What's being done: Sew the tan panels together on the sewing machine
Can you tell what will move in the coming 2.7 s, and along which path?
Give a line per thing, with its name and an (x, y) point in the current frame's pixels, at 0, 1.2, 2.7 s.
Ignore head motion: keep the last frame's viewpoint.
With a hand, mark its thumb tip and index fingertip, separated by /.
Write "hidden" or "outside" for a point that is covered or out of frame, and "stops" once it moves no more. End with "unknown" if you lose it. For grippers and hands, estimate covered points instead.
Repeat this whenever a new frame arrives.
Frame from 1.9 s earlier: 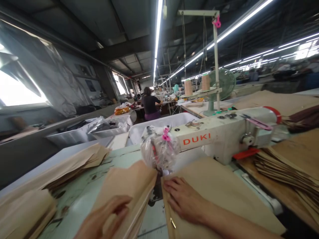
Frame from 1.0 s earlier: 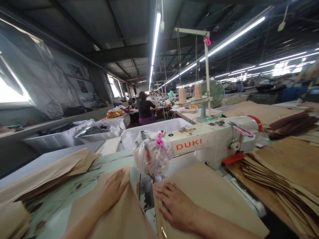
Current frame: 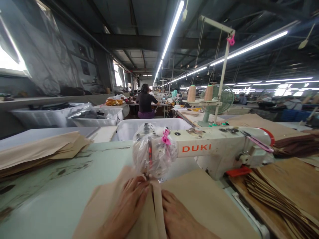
light tan fabric panel: (120, 209) (107, 228) (115, 189)
tan panel with zipper: (202, 206) (195, 209) (194, 186)
left hand: (145, 193)/(150, 186) (142, 227)/(148, 199) (141, 207)/(149, 188)
right hand: (157, 226)/(146, 210) (156, 222)/(148, 200) (155, 197)/(147, 185)

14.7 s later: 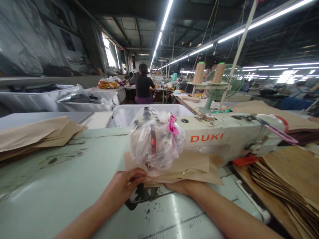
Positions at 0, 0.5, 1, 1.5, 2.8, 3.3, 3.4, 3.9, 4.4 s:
light tan fabric panel: (150, 171) (150, 171) (145, 171) (142, 167) (141, 166) (140, 167) (140, 167) (137, 166) (134, 161)
tan panel with zipper: hidden hidden (198, 176) (187, 159) (190, 160) (191, 160) (191, 160) (189, 161) (192, 159)
left hand: (145, 176)/(147, 178) (144, 178)/(148, 181) (145, 191)/(151, 183) (146, 194)/(152, 176) (145, 196)/(151, 174) (147, 197)/(152, 174) (147, 197)/(152, 173) (146, 197)/(153, 177) (145, 195)/(155, 175)

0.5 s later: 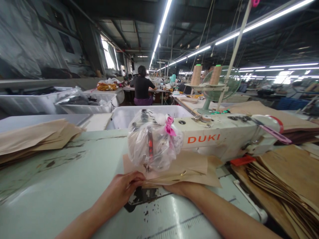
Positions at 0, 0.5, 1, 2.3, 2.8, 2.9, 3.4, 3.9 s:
light tan fabric panel: (149, 173) (143, 172) (140, 168) (140, 168) (138, 169) (138, 169) (135, 168) (132, 163)
tan panel with zipper: hidden (196, 177) (185, 160) (188, 161) (189, 161) (189, 161) (187, 162) (190, 160)
left hand: (143, 180)/(146, 183) (143, 193)/(149, 185) (145, 196)/(150, 178) (144, 198)/(149, 175) (145, 199)/(151, 175) (145, 199)/(150, 175) (144, 199)/(151, 178) (144, 197)/(153, 176)

